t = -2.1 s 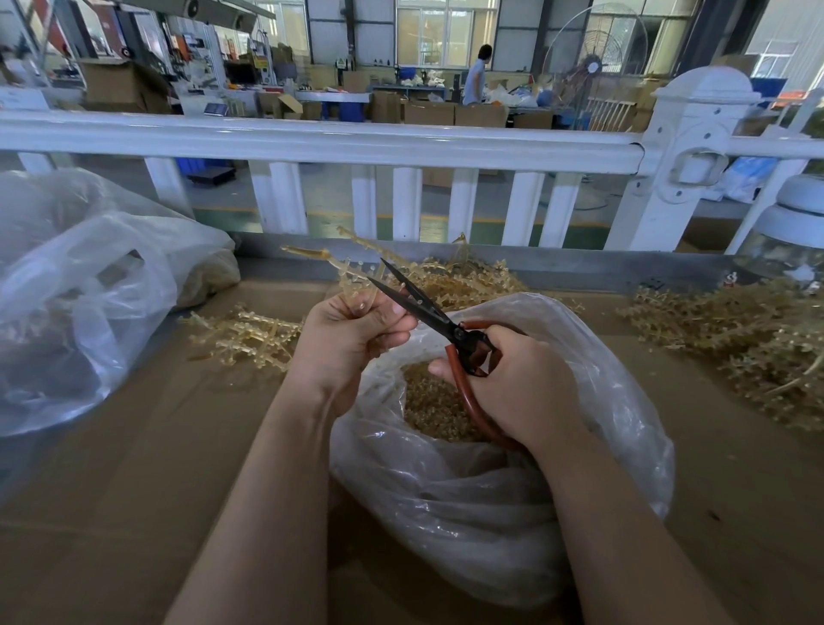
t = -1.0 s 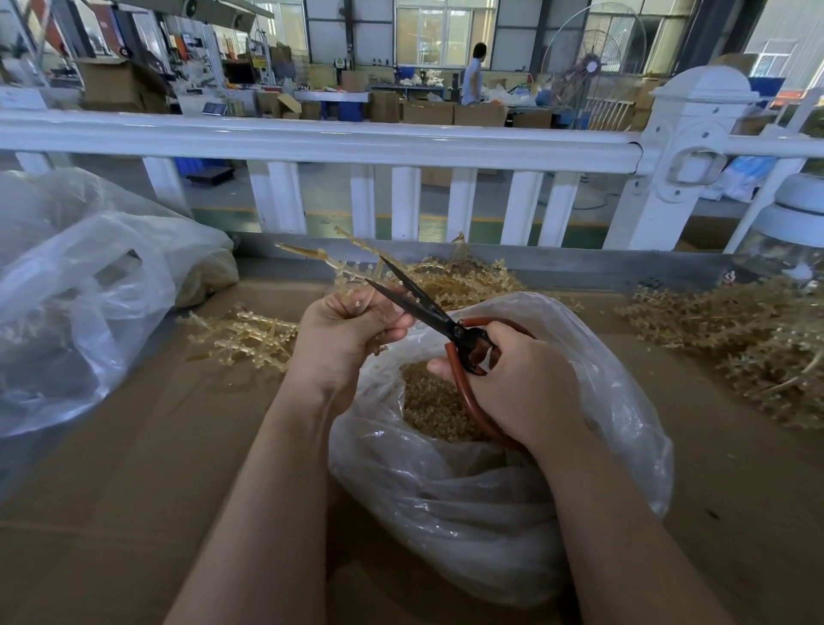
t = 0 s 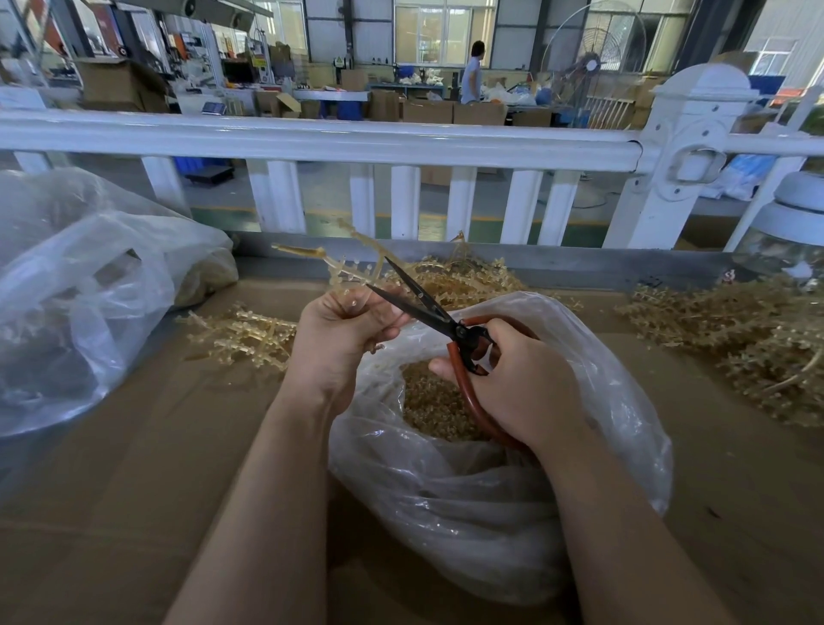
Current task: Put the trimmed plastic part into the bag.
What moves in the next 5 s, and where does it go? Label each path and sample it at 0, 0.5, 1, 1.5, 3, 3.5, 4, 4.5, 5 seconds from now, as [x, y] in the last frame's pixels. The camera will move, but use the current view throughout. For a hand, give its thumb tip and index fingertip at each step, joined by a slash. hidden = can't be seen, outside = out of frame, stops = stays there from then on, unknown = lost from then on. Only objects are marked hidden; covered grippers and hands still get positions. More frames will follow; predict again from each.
red-handled scissors: [462, 335] [460, 337] [461, 339] [460, 341] [463, 332] [464, 330] [464, 330] [460, 343] [482, 311]
gold plastic sprig: [363, 273] [384, 265] [397, 271] [398, 271] [421, 276] [423, 276] [424, 277] [363, 271] [429, 302]
left hand: [402, 310]/[402, 305] [403, 318]/[398, 300] [415, 329]/[406, 312] [415, 327]/[407, 308] [419, 309]/[423, 316] [419, 312]/[421, 318] [419, 314]/[418, 316] [378, 286]/[385, 290] [449, 326]/[449, 331]
right hand: [430, 361]/[464, 348] [430, 363]/[459, 348] [429, 365]/[451, 347] [424, 366]/[451, 353] [430, 357]/[456, 350] [431, 357]/[459, 354] [434, 357]/[459, 347] [430, 364]/[455, 365] [451, 324]/[458, 351]

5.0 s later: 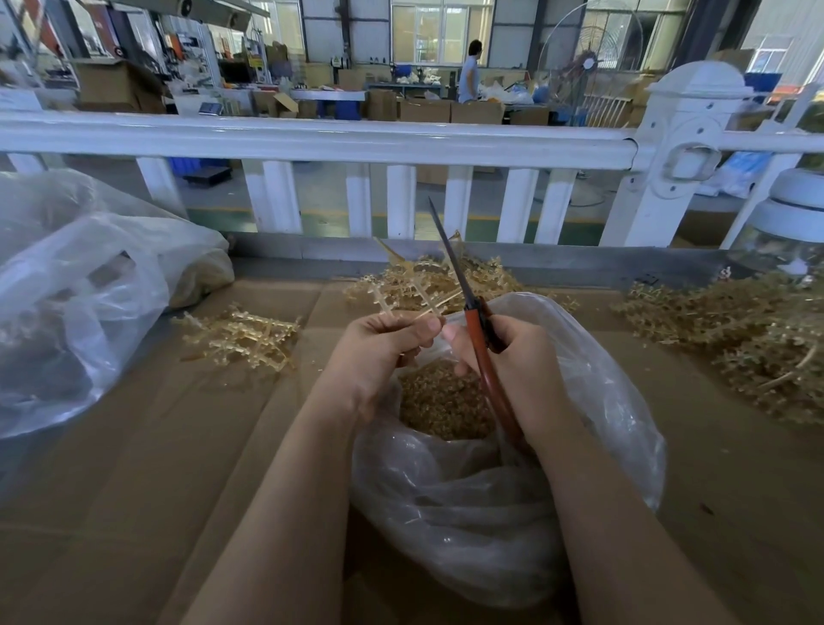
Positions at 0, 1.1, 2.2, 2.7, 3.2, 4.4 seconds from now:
red-handled scissors: [475, 311] [479, 305] [457, 330] stops
gold plastic sprig: [422, 302] [435, 315] [407, 297] stops
left hand: [443, 325]/[442, 331] [448, 336]/[452, 334] [404, 312]/[397, 305] [409, 316]/[403, 315] stops
right hand: [444, 323]/[452, 350] [449, 327]/[454, 335] [425, 354]/[458, 336] stops

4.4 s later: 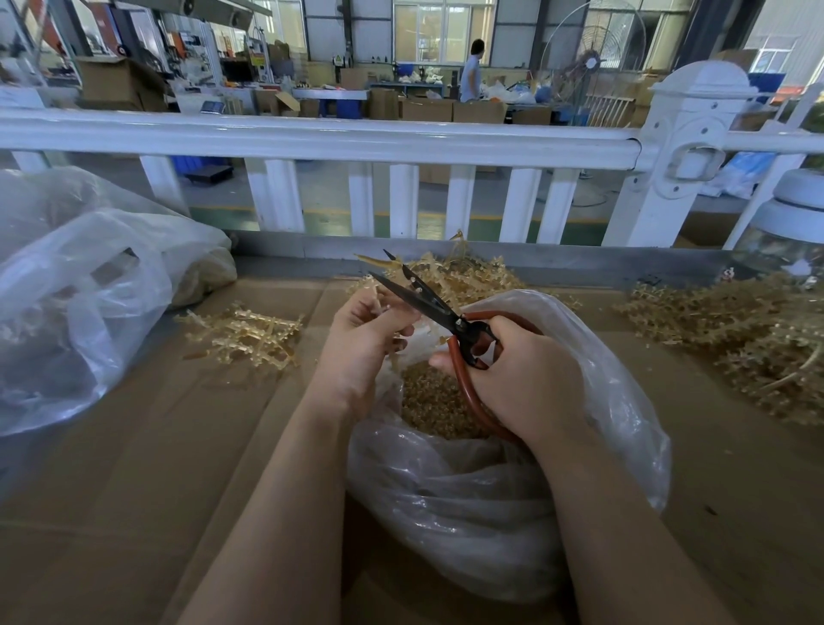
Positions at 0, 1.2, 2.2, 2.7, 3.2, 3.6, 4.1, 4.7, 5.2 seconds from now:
red-handled scissors: [462, 327] [461, 328] [461, 327] [463, 327] [462, 326] [471, 317] [476, 308] [521, 286] [487, 302]
gold plastic sprig: [415, 299] [407, 314] [404, 309] [406, 319] [408, 320] [414, 319] [436, 330] [467, 293] [432, 297]
left hand: [416, 315]/[408, 312] [415, 311]/[418, 319] [409, 306]/[409, 308] [410, 309]/[417, 306] [412, 309]/[418, 304] [406, 309]/[404, 312] [428, 309]/[426, 313] [459, 346]/[463, 351] [409, 305]/[417, 307]
right hand: [434, 354]/[465, 343] [429, 353]/[466, 340] [429, 352]/[464, 348] [434, 349]/[469, 348] [432, 352]/[468, 353] [442, 335]/[460, 335] [449, 329]/[457, 348] [484, 311]/[485, 325] [449, 324]/[466, 330]

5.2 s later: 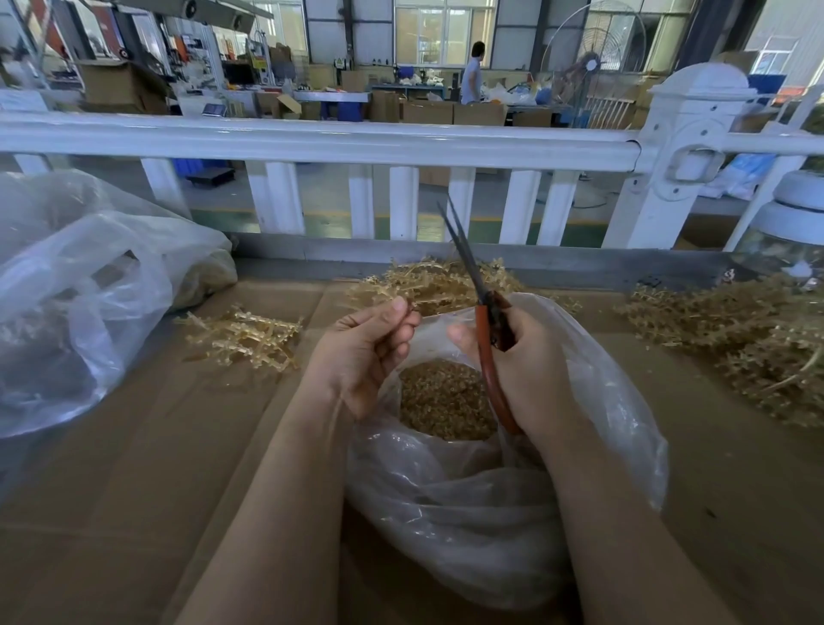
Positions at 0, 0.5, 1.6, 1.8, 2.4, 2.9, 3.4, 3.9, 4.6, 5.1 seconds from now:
red-handled scissors: [487, 304] [455, 336] [455, 332] [457, 330] [456, 331] [455, 334] [460, 328] stops
gold plastic sprig: [431, 299] [402, 295] [399, 293] [405, 292] [387, 291] [385, 290] [399, 293] [401, 293] [407, 288] [398, 285]
left hand: [408, 307]/[417, 310] [400, 313]/[408, 314] [407, 316]/[416, 313] [413, 317]/[417, 313] [409, 319]/[414, 317] [406, 328]/[419, 316] [403, 302]/[407, 303] [402, 299]/[417, 305] [401, 299]/[410, 305] [393, 304]/[411, 307]
right hand: [448, 327]/[466, 332] [423, 364]/[468, 341] [425, 364]/[469, 348] [425, 363]/[468, 345] [427, 361]/[473, 351] [425, 365]/[473, 353] [431, 354]/[479, 349] [431, 359]/[473, 344] [433, 354]/[473, 340] [433, 355]/[472, 337]

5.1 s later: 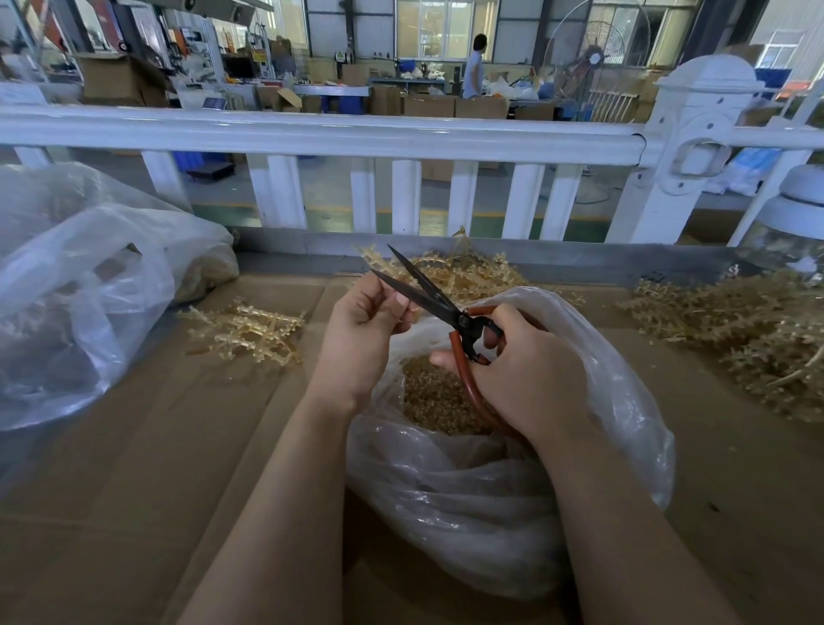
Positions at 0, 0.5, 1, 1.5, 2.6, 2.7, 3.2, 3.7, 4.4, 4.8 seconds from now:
gold plastic sprig: [400, 278] [398, 280] [404, 283] [400, 285] [414, 294] [414, 294] [417, 290] [420, 293] [421, 302] [421, 302]
left hand: [396, 298]/[413, 301] [399, 296]/[407, 303] [400, 297]/[407, 302] [389, 284]/[399, 287] [412, 301]/[411, 308] [411, 300]/[410, 306] [412, 302]/[419, 301] [415, 298]/[412, 296] stops
right hand: [436, 349]/[474, 331] [432, 355]/[469, 339] [436, 350]/[487, 352] [430, 354]/[482, 351] [434, 346]/[473, 330] [434, 344]/[473, 330] [432, 347]/[479, 339] [434, 350]/[484, 343] [437, 347]/[480, 341] [436, 346]/[487, 350]

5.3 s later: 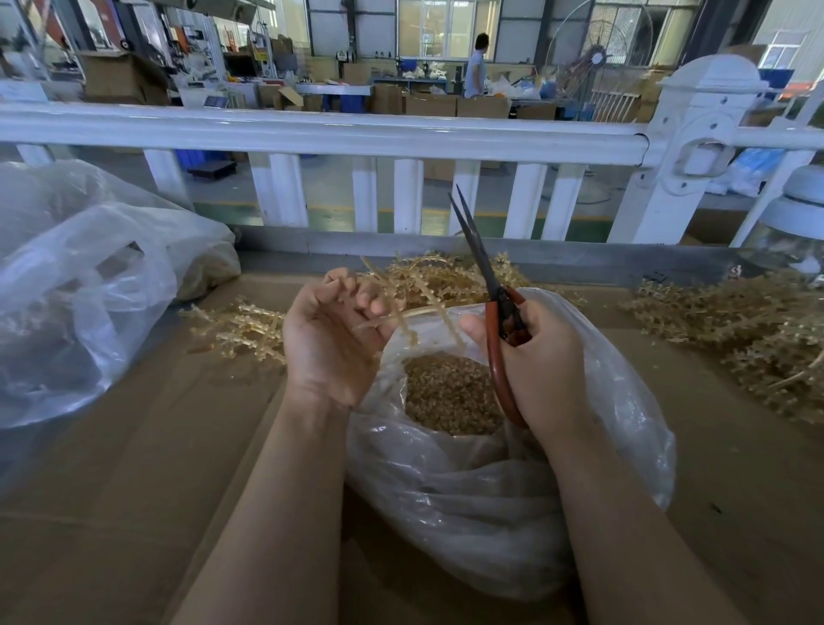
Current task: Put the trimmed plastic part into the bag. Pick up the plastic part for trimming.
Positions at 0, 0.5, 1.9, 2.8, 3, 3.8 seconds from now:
red-handled scissors: [497, 299] [494, 298] [494, 313] stops
gold plastic sprig: [415, 311] [413, 330] [288, 334] stops
left hand: [347, 289]/[350, 289] [344, 291]/[350, 295] [425, 359]/[438, 313] [437, 365]/[467, 327] [438, 366]/[470, 328] [410, 315]/[435, 302]
right hand: [470, 315]/[488, 326] [469, 315]/[487, 332] [474, 323]/[499, 345] [469, 325]/[495, 341] stops

